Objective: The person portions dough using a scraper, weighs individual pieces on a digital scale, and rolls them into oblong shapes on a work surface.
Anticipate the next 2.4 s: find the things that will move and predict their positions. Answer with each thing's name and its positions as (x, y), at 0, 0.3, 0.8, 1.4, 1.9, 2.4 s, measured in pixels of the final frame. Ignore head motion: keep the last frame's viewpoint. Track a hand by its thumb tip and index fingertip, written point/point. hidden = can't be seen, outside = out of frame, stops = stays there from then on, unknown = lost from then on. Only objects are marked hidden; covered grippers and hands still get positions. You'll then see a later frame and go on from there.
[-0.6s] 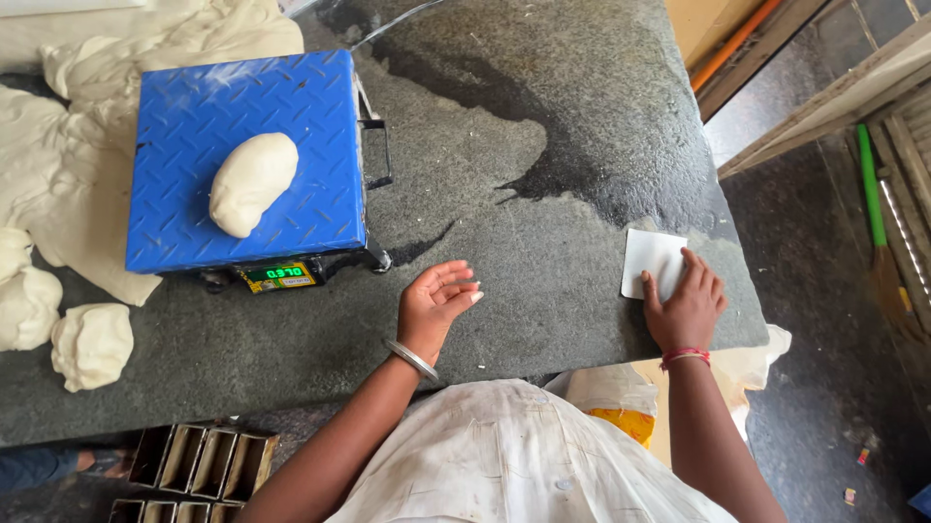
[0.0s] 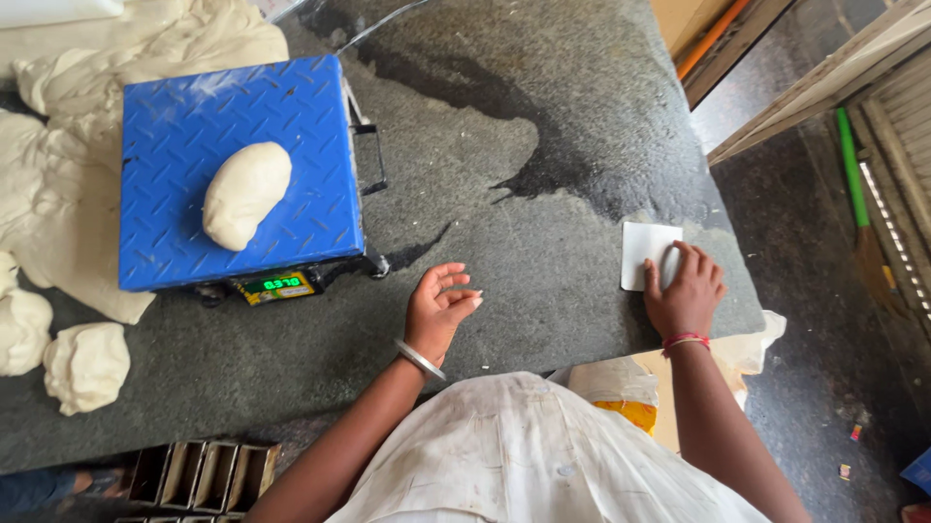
left hand: (476, 301)/(463, 270) (488, 290)/(478, 271) (485, 291)/(480, 284) (481, 277)/(471, 251) (493, 295)/(477, 275) (491, 301)/(471, 276)

